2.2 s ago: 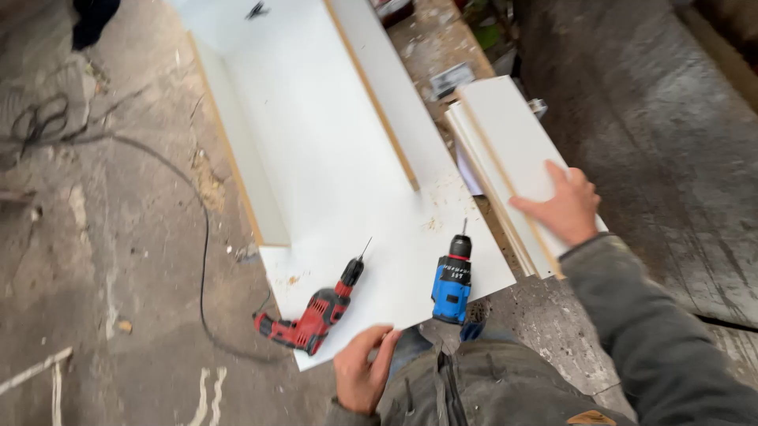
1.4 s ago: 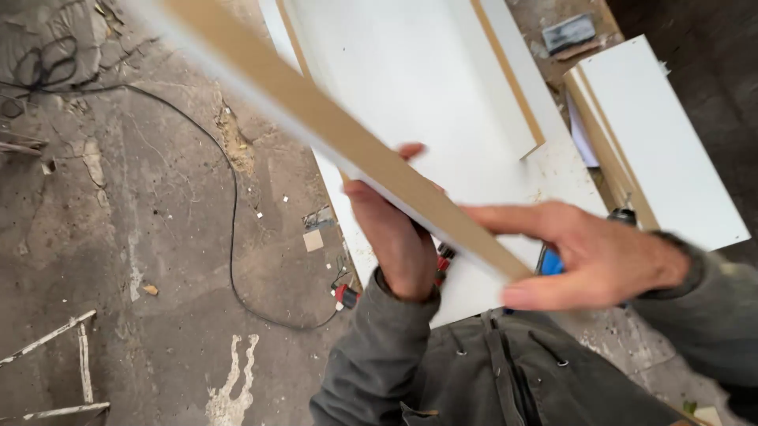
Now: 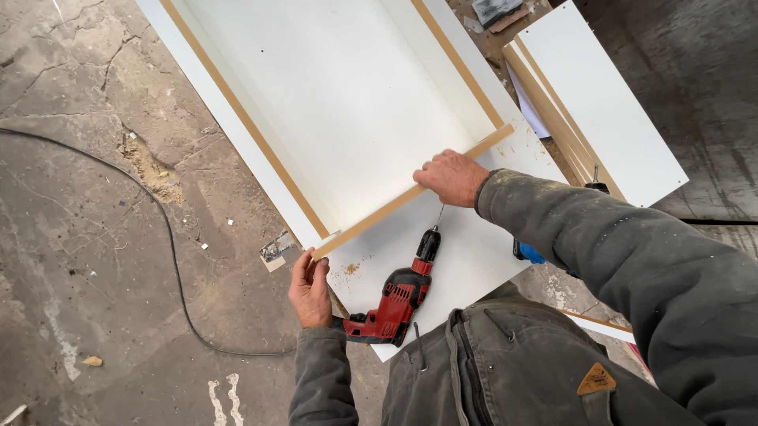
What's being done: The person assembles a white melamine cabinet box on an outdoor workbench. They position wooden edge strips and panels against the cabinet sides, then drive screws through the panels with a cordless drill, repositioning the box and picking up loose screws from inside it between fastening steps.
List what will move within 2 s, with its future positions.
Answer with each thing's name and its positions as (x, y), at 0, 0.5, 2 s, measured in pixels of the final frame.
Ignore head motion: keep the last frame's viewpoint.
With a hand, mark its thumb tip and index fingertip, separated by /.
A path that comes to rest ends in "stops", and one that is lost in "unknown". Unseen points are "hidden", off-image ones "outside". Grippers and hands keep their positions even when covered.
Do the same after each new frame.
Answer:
blue cordless drill: (533, 251) (533, 251) (521, 30)
left hand: (323, 262)/(311, 249) (336, 280)/(323, 268) unknown
right hand: (441, 182)/(436, 188) (559, 274)/(572, 251) (511, 51)/(515, 47)

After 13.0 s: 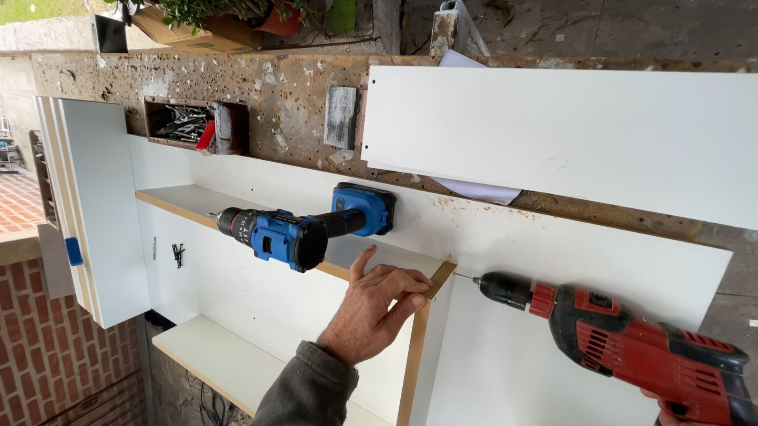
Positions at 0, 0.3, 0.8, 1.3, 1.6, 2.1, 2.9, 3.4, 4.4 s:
red corded drill: hidden (628, 339) (614, 332) (632, 331) (611, 329) (609, 330) (599, 327) stops

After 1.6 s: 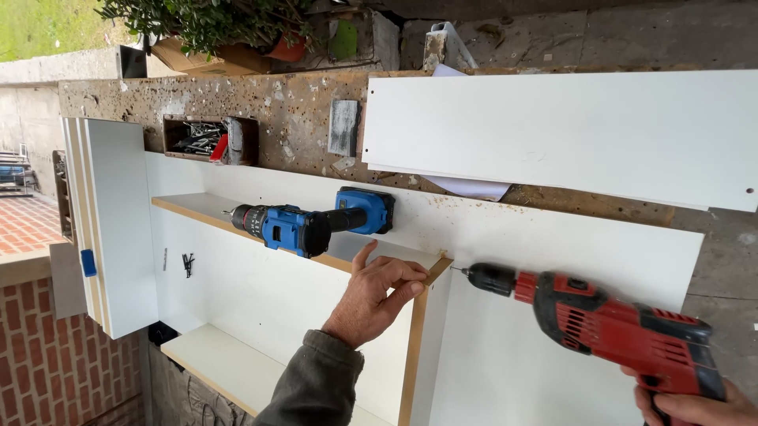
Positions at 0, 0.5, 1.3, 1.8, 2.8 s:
right hand: (660, 399)/(643, 370) (654, 399)/(649, 380) (639, 390)/(631, 369) unknown

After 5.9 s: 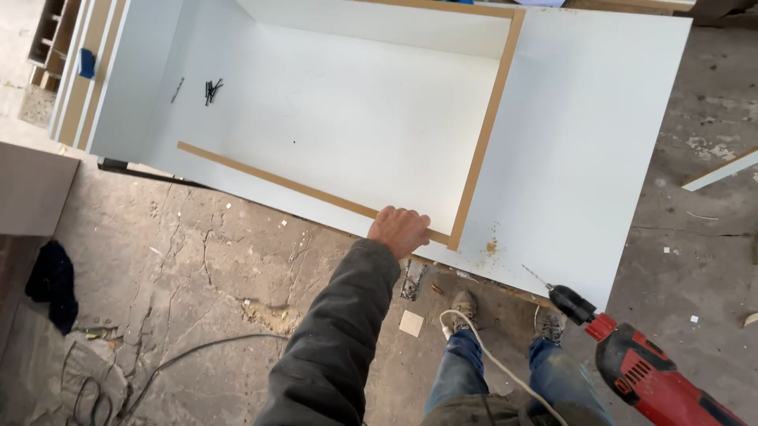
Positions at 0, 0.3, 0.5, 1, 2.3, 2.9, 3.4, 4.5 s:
short white melamine panel: (488, 130) (488, 130) (488, 130) (488, 130) (484, 118) (481, 129) (481, 135) (481, 145)
red corded drill: hidden (621, 373) (614, 357) (589, 328) (602, 337) (608, 344) (602, 336) (609, 343)
long white melamine panel: (310, 193) (307, 191) (307, 192) (307, 196) (306, 199) (304, 207) (307, 209) (313, 207)
left hand: (427, 241)/(416, 230) (426, 239)/(415, 229) (426, 239)/(412, 229) (424, 239)/(411, 232) (448, 254)/(468, 212) (440, 259)/(465, 231) (441, 261)/(466, 239) (440, 256)/(466, 241)

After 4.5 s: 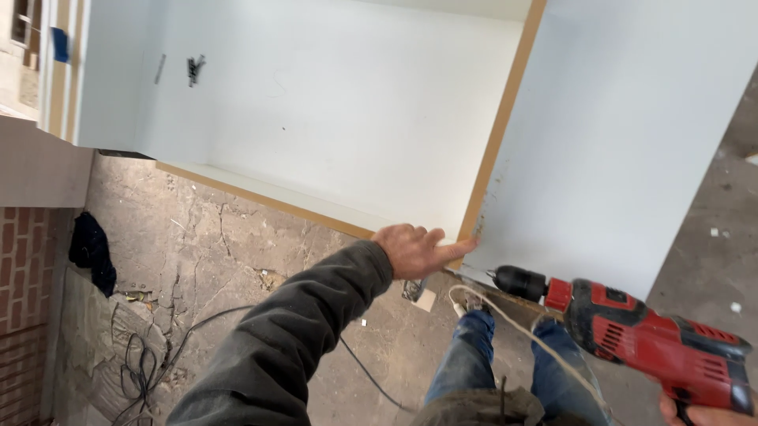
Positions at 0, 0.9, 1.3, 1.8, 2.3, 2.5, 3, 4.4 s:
red corded drill: (634, 335) (657, 333) (623, 318) (610, 315) (608, 312) (600, 310) (617, 313) (749, 286)
long white melamine panel: (302, 209) (297, 212) (302, 215) (302, 219) (301, 218) (299, 219) (298, 219) (282, 220)
left hand: (449, 256)/(480, 244) (449, 258)/(479, 238) (450, 265)/(481, 236) (451, 265)/(483, 241) (451, 260)/(483, 243) (450, 267)/(482, 242) (450, 262)/(481, 242) (460, 277)/(476, 221)
right hand: (685, 410)/(665, 374) (703, 410)/(683, 370) (674, 379)/(646, 355) (658, 371)/(628, 346) (649, 365)/(628, 345) (638, 359)/(617, 345) (663, 365)/(637, 346) outside/(731, 325)

